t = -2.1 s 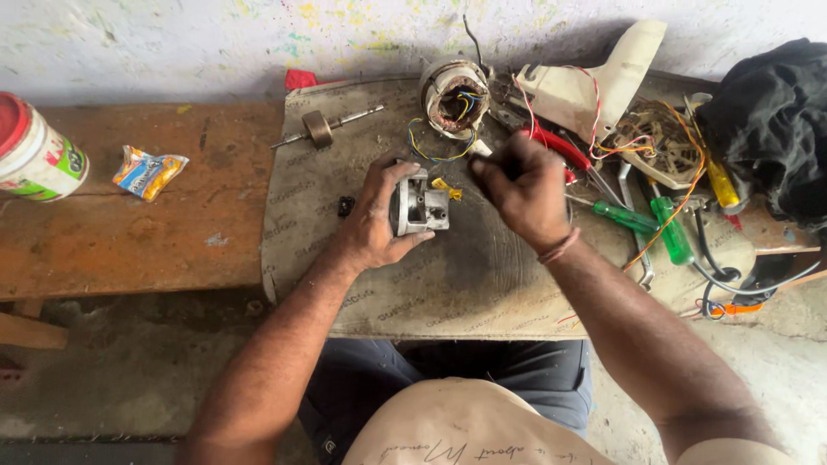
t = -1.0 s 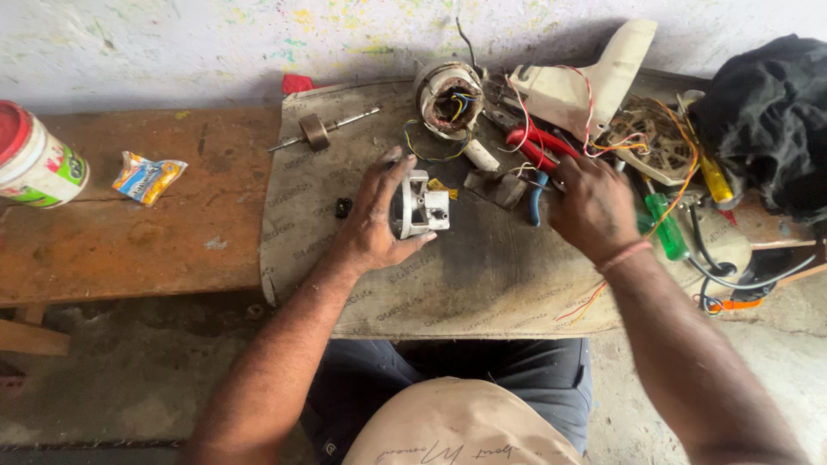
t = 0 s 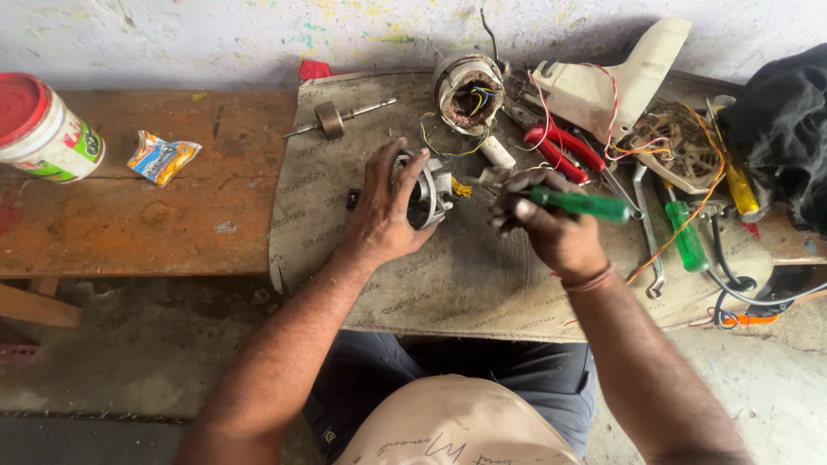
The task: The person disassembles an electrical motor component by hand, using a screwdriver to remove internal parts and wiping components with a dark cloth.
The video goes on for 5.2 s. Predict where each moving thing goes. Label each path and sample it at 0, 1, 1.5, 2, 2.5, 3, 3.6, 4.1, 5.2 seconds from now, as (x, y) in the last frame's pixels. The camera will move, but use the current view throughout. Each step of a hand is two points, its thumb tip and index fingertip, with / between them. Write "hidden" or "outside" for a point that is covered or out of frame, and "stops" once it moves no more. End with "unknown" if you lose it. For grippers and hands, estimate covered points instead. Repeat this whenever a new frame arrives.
green-handled screwdriver: (558, 200) (480, 273) (483, 253) (476, 255) (481, 267) (491, 261) (491, 259) (487, 249) (490, 247)
right hand: (519, 206)/(514, 186) (450, 252)/(451, 240) (450, 231)/(459, 233) (444, 234)/(453, 230) (453, 241)/(453, 232) (460, 235)/(460, 230) (458, 235)/(461, 230) (456, 227)/(459, 223) (453, 221)/(464, 227)

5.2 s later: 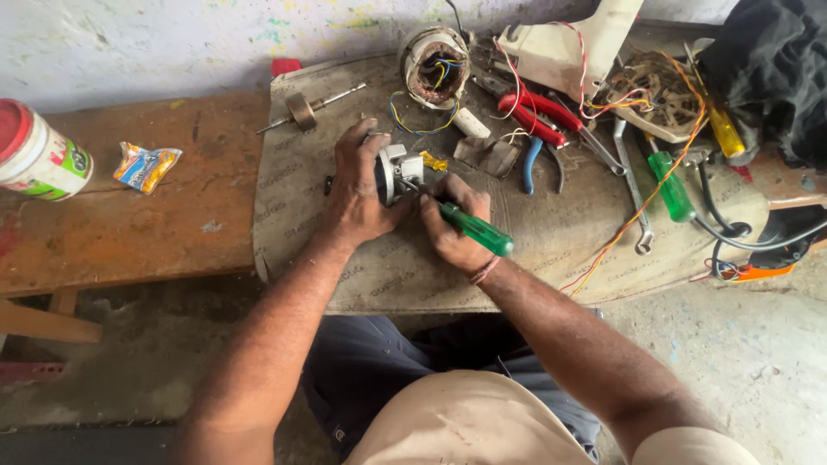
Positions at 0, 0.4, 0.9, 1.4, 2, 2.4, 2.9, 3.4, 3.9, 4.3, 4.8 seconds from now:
silver metal motor end housing: (399, 173) (399, 169) (400, 171) (397, 168) (397, 169) (395, 172) (397, 171) (400, 172) (415, 166) (394, 148) (386, 144)
green-handled screwdriver: (457, 217) (465, 223) (458, 216) (454, 212) (456, 212) (454, 219) (454, 213) (564, 208) (553, 220) (544, 216) (548, 214)
left hand: (415, 191)/(385, 132) (410, 191)/(385, 132) (415, 191)/(386, 133) (413, 189)/(384, 132) (412, 191)/(384, 133) (411, 188)/(382, 130) (416, 193)/(385, 135) (407, 208)/(391, 136) (394, 191)/(446, 164) (390, 169)/(362, 104) (330, 142)/(363, 122)
right hand: (425, 198)/(437, 202) (430, 203)/(437, 203) (425, 197)/(432, 197) (421, 194)/(433, 194) (425, 195)/(439, 198) (424, 202)/(430, 198) (421, 195)/(433, 197) (527, 177)/(526, 174) (521, 190)/(524, 183) stops

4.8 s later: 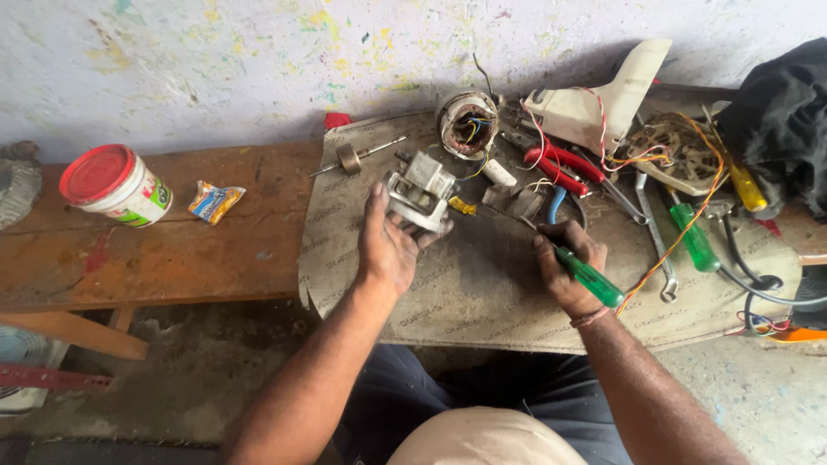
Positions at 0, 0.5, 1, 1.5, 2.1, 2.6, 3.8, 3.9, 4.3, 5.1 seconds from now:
silver metal motor end housing: (421, 192) (432, 210) (439, 205) (446, 213) (447, 200) stops
green-handled screwdriver: (569, 260) (566, 261) (555, 257) (551, 260) (515, 236) (482, 253) (486, 251) (488, 257) (485, 255) (482, 250)
left hand: (375, 190)/(403, 174) (395, 196)/(400, 187) (438, 189)/(409, 171) (455, 196)/(408, 174) (447, 190)/(431, 155) (441, 186)/(429, 164) stops
right hand: (540, 238)/(545, 231) (536, 240)/(541, 231) (531, 242)/(533, 228) (526, 245)/(529, 232) (479, 220)/(486, 215) (464, 226)/(465, 218) (463, 219)/(465, 213) (463, 221)/(464, 213) (461, 222)/(461, 214) (460, 226)/(463, 221)

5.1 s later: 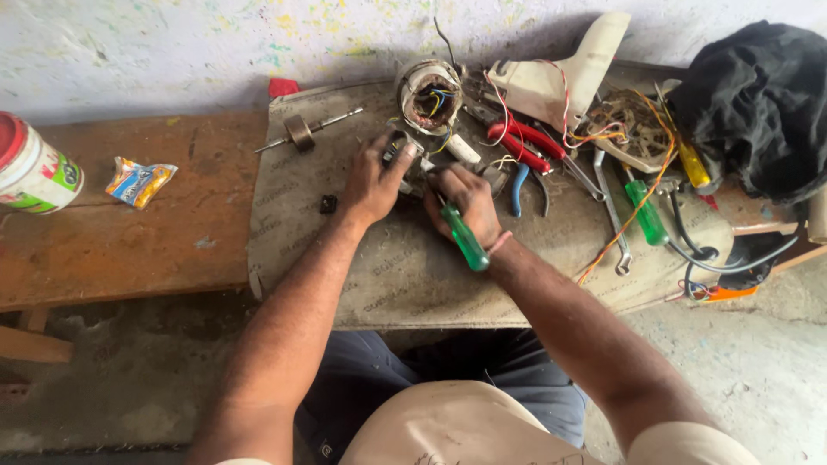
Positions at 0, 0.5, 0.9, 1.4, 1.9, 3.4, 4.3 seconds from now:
silver metal motor end housing: (411, 165) (411, 162) (411, 167) (412, 159) (412, 160) (427, 174) (408, 171)
green-handled screwdriver: (455, 221) (448, 218) (460, 220) (459, 203) (461, 212) (500, 186) (491, 207)
left hand: (410, 150)/(395, 127) (411, 149)/(402, 133) (413, 148)/(399, 123) (415, 148)/(395, 124) (413, 149)/(393, 123) (433, 210)/(415, 123) (417, 223)/(381, 124)
right hand: (431, 197)/(435, 190) (425, 196)/(429, 192) (433, 192)/(435, 184) (437, 183)/(442, 177) (435, 190)/(439, 186) (458, 168)/(448, 157) (442, 203)/(442, 157)

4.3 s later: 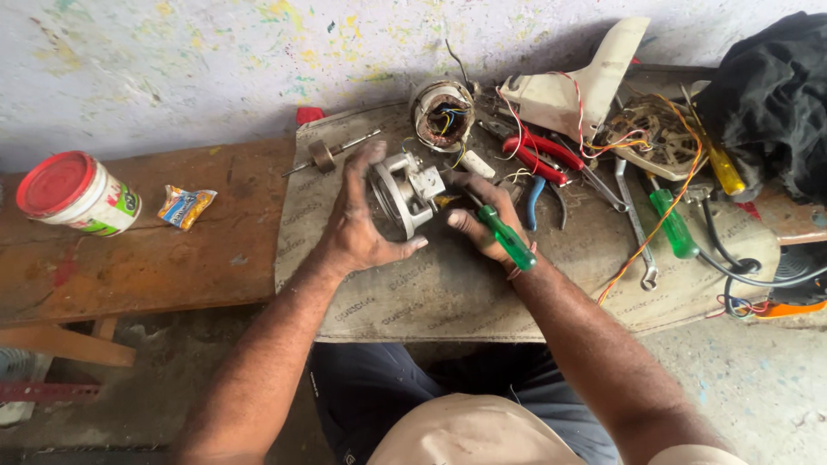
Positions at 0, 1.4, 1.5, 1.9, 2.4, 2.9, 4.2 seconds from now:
silver metal motor end housing: (406, 192) (400, 206) (400, 204) (409, 202) (387, 195) (354, 175) (354, 175)
green-handled screwdriver: (495, 223) (477, 202) (478, 202) (482, 200) (437, 189) (462, 224) (466, 199)
small black plastic part: hidden (323, 190) (325, 181) (339, 183) (358, 168) (353, 170) (440, 162)
black cloth: (768, 108) (768, 108) (768, 108) (768, 108) (768, 108) (768, 108) (725, 99)
left hand: (421, 242)/(378, 151) (334, 192)/(334, 179) (315, 179)/(322, 169) (326, 182)/(339, 171) (355, 177)/(354, 155) (368, 173)/(369, 155) (431, 159)/(446, 144)
right hand: (444, 221)/(445, 176) (448, 192)/(453, 179) (448, 192)/(453, 180) (450, 191)/(452, 182) (413, 183)/(418, 182) (489, 204)/(493, 193) (717, 101)/(785, 26)

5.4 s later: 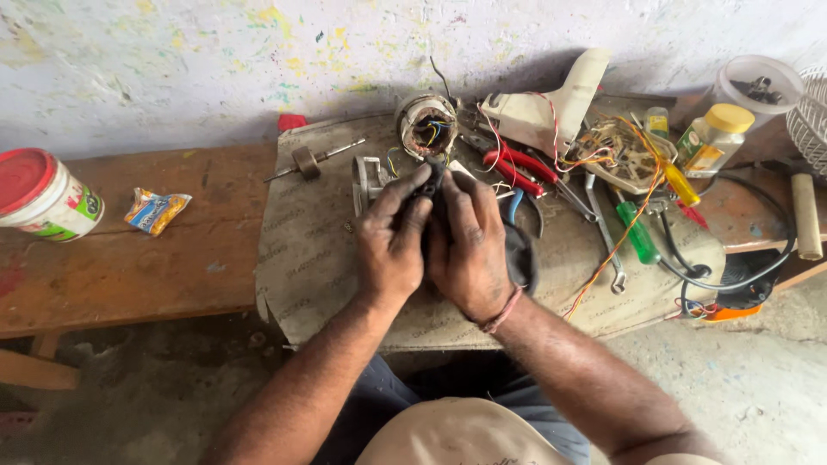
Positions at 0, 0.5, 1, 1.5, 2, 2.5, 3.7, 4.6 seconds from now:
small black plastic part: (430, 181) (420, 188) (427, 205) (419, 190) hidden hidden hidden (431, 222)
black cloth: (478, 245) (443, 260) (445, 261) (445, 255) (456, 257) (463, 242) (460, 256) (444, 261)
left hand: (425, 200)/(427, 171) (415, 206)/(412, 172) (424, 224)/(422, 198) (426, 203)/(414, 177) (441, 230)/(445, 192) (436, 221)/(432, 156) (436, 220)/(432, 190) (418, 210)/(426, 195)
right hand: (436, 213)/(443, 170) (457, 238)/(454, 235) (442, 236)/(436, 177) (457, 231)/(459, 215) (456, 195)/(463, 192) (487, 183)/(485, 168) (446, 225)/(465, 215) (458, 231)/(461, 219)

